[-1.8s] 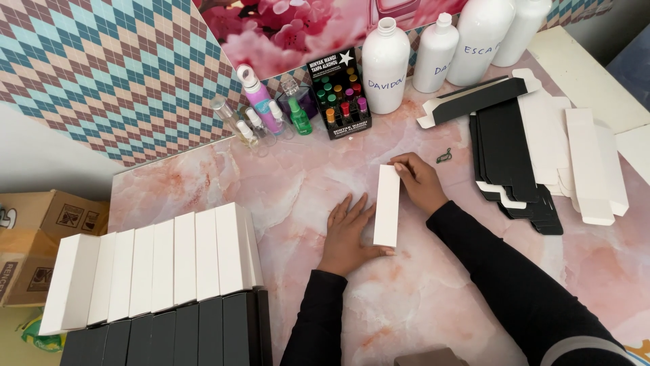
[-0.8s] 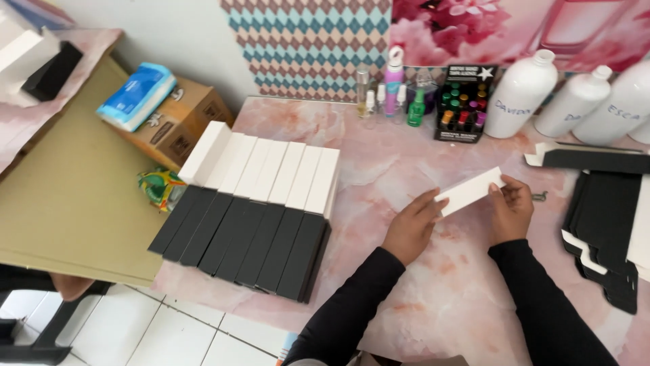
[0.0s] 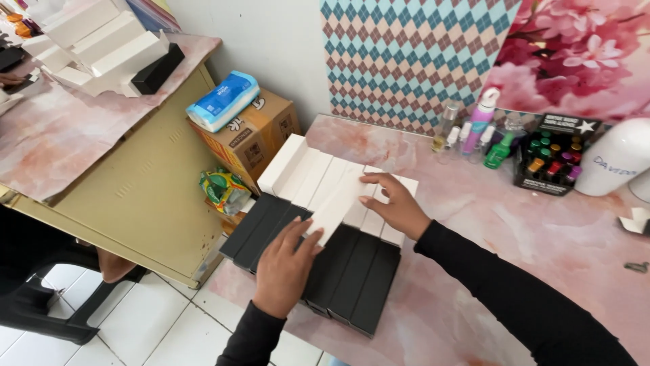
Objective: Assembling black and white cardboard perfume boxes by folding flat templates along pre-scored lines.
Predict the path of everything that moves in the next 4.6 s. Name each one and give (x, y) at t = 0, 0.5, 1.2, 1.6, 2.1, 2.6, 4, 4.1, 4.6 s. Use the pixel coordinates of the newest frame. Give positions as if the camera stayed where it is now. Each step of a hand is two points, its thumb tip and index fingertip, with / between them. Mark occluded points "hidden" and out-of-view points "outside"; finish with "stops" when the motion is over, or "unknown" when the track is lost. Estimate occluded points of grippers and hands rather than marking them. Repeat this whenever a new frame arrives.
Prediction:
white folded perfume box: (337, 206) (295, 175) (293, 168) stops
left hand: (317, 244)/(319, 233) (284, 203)/(279, 190) (288, 198)/(280, 185) (341, 213)/(342, 182) (514, 355)/(568, 334) outside/(602, 364) outside outside outside
right hand: (362, 197)/(359, 181) (313, 167)/(314, 154) (308, 164)/(305, 146) (327, 200)/(315, 174) (507, 324)/(508, 309) (560, 361)/(552, 337) outside outside outside

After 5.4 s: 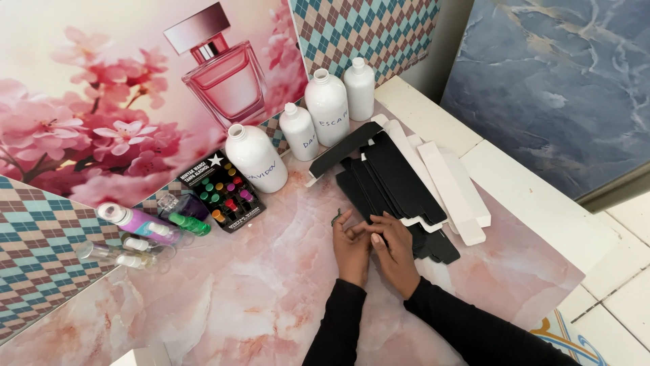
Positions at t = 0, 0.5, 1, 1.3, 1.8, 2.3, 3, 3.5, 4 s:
black cardboard box template: (364, 200) (319, 256) (280, 333) (275, 334) (281, 329) (262, 332) (227, 332) (234, 321) (260, 317)
left hand: (375, 226)/(351, 212) (314, 279)/(310, 264) (276, 361)/(261, 337) (260, 362)/(249, 332) (269, 358)/(257, 334) (239, 338)/(243, 310) (209, 331)/(220, 303) (231, 320)/(230, 301) (259, 322)/(227, 297)
right hand: (377, 234)/(365, 232) (363, 250)/(359, 242) (321, 315)/(314, 302) (292, 329)/(289, 304) (289, 345)/(292, 299) (281, 354)/(269, 317) (279, 363)/(271, 352) (285, 348)/(280, 334) (284, 336)/(274, 301)

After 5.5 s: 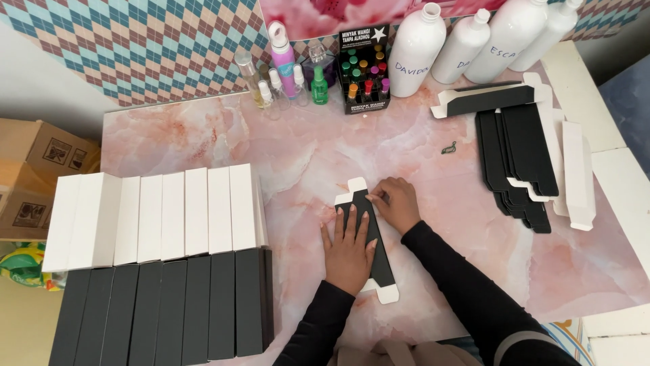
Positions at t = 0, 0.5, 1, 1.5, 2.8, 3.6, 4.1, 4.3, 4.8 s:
left hand: (376, 239)/(367, 213) (374, 238)/(364, 212) (374, 239)/(364, 214) (361, 247)/(353, 217) (365, 270)/(326, 221) (360, 276)/(339, 222) (357, 249)/(340, 222) (354, 258)/(339, 224) (374, 260)/(348, 226)
right hand: (370, 196)/(375, 198) (379, 228)/(386, 230) (394, 283)/(401, 285) (369, 251)/(361, 242) (333, 215)/(331, 208) (350, 247)/(344, 248) (363, 294)/(353, 289) (367, 298)/(356, 284) (380, 261)/(376, 236)

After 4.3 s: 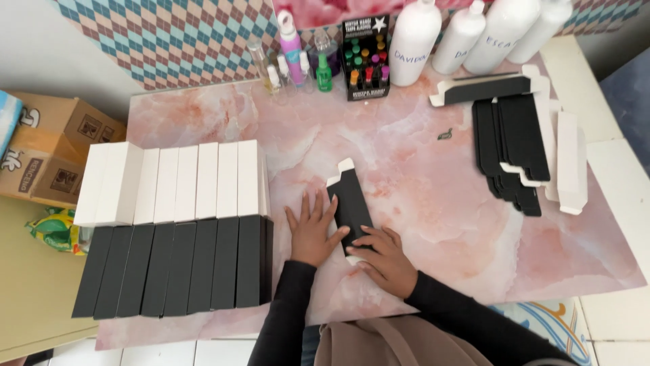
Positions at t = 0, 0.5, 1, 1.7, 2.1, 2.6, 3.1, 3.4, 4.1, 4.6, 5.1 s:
black cardboard box template: (352, 212) (358, 214) (360, 208) (359, 209) (358, 207) (359, 208) (361, 209) (361, 209) (360, 211) (358, 208) (365, 204)
left hand: (349, 229)/(337, 198) (366, 228)/(344, 198) (356, 223)/(346, 198) (370, 232)/(355, 198) (377, 240)/(355, 195) (377, 239)/(354, 195) (376, 239)/(355, 198) (376, 242)/(353, 200) (374, 242)/(345, 195) (373, 249)/(344, 195) (381, 239)/(355, 201)
right hand: (360, 265)/(350, 253) (372, 231)/(370, 209) (366, 224)/(358, 211) (358, 172)/(357, 164) (372, 216)/(382, 220) (366, 171)/(375, 178) (387, 241)/(393, 242) (384, 252)/(391, 251) (351, 174)/(358, 176) (361, 233)/(371, 237) (366, 224)/(373, 194)

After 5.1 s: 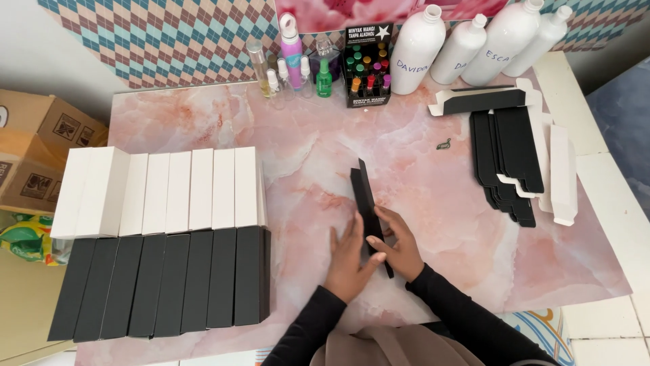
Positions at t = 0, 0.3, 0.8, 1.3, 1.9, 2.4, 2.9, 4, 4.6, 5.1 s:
black cardboard box template: (369, 216) (377, 221) (363, 226) (358, 237) (366, 231) (366, 234) (367, 233) (370, 232) (357, 235) (365, 236)
left hand: (386, 252)/(358, 212) (384, 249)/(374, 217) (362, 229)/(322, 195) (352, 221)/(345, 208) (377, 240)/(360, 207) (379, 248)/(365, 209) (381, 247)/(364, 209) (354, 235)/(346, 209) (350, 236)/(332, 207) (378, 245)/(363, 214)
right hand: (369, 236)/(376, 205) (375, 236)/(384, 200) (367, 253)/(372, 211) (367, 237)/(379, 241) (368, 214)/(377, 214) (371, 191)/(378, 192) (389, 248)/(397, 251) (366, 254)/(378, 216) (359, 250)/(365, 219) (378, 245)/(381, 221)

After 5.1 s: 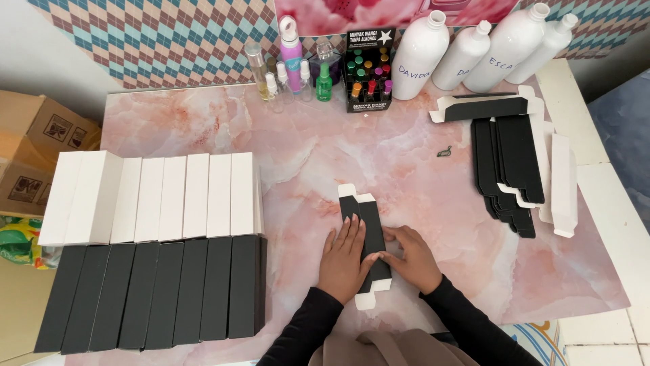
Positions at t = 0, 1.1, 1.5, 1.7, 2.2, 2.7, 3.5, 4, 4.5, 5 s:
left hand: (378, 254)/(363, 223) (380, 252)/(368, 223) (380, 254)/(366, 221) (372, 251)/(366, 223) (354, 218)/(328, 189) (358, 216)/(340, 186) (348, 209)/(332, 188) (350, 210)/(337, 190) (350, 204)/(344, 192) (341, 206)/(355, 192)
right hand: (378, 253)/(381, 229) (389, 270)/(400, 275) (393, 261)/(395, 257) (382, 237)/(389, 211) (370, 220)/(370, 195) (363, 204)/(360, 185) (370, 202)/(370, 188) (367, 201)/(373, 214) (389, 193)/(371, 203) (364, 206)/(363, 187)

